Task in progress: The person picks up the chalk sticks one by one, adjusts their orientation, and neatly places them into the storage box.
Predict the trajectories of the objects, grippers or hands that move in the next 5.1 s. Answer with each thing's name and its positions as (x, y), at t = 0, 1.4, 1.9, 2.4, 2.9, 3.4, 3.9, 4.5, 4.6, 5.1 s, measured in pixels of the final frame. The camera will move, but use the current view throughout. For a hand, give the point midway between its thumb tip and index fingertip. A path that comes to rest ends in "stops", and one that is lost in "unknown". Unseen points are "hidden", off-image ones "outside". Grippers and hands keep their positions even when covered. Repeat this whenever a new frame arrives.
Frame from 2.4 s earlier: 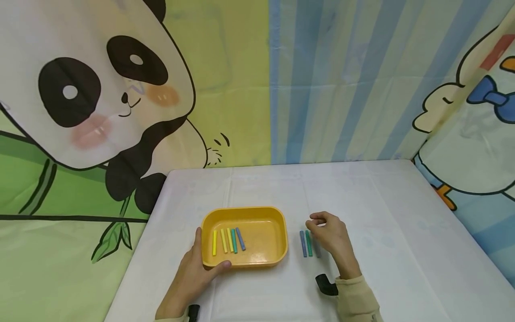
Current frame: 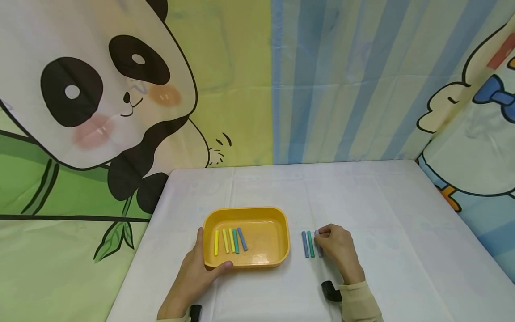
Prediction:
purple chalk stick: (319, 244) (305, 228) (293, 225) (279, 224) (268, 224) (255, 228) (249, 235) (247, 240) stops
right hand: (318, 238) (304, 220) (290, 218) (275, 217) (264, 217) (250, 222) (243, 230) (241, 238) stops

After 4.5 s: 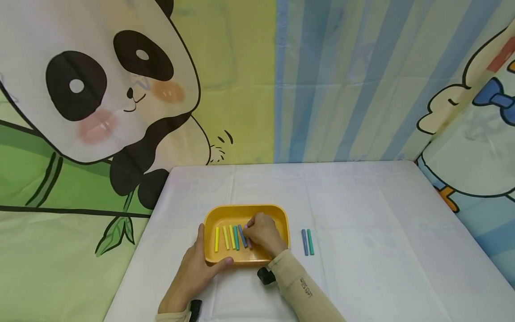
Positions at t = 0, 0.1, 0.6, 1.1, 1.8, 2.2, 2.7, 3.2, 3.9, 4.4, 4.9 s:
right hand: (242, 235) (242, 235) (241, 234) (242, 233) (246, 224) (249, 220) (254, 215) (266, 215) (285, 214) (300, 219) (309, 226)

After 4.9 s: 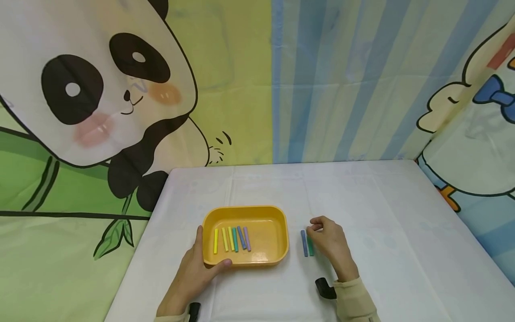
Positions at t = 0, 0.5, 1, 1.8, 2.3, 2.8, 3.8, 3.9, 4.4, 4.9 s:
teal green chalk stick: (310, 244) (310, 244) (310, 241) (309, 241) (308, 242) (307, 239) (299, 227) (296, 227) (284, 226) (271, 225)
right hand: (308, 227) (311, 234) (309, 235) (308, 236) (309, 236) (309, 232) (298, 219) (296, 218) (282, 217) (270, 217)

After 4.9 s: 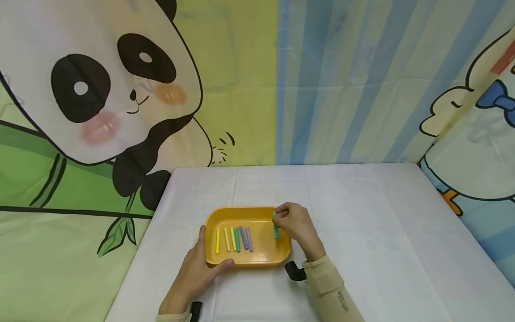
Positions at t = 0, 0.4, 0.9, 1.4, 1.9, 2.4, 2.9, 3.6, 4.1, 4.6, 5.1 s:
teal green chalk stick: (275, 224) (268, 226) (261, 230) (255, 237) stops
right hand: (273, 218) (265, 219) (257, 223) (248, 230) (247, 231) (247, 231) (248, 230) (252, 222) (257, 217) (267, 214) (281, 213)

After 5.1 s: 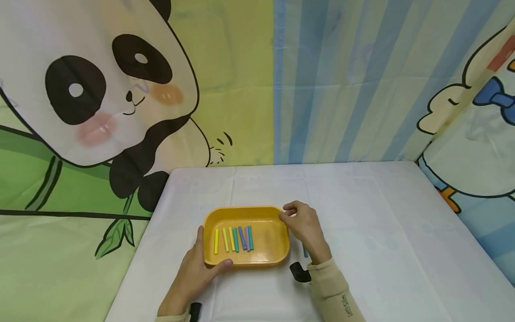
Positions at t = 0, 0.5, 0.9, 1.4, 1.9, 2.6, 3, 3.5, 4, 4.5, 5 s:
blue chalk stick: (306, 250) (306, 250) (306, 250) (306, 250) (306, 245) (305, 244) (304, 244) (304, 243) (305, 240) (306, 236) (304, 232)
right hand: (279, 213) (294, 217) (301, 223) (302, 231) (301, 235) (302, 236) (302, 236) (303, 235) (305, 232) (305, 227) (302, 222)

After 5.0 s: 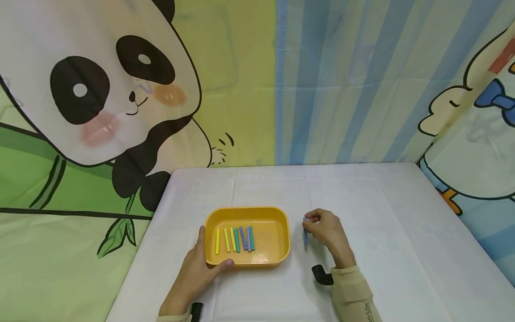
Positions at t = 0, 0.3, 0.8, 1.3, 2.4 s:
blue chalk stick: (305, 232) (299, 228) (282, 227) (271, 226) (259, 235)
right hand: (303, 222) (297, 219) (278, 219) (269, 218) (253, 227)

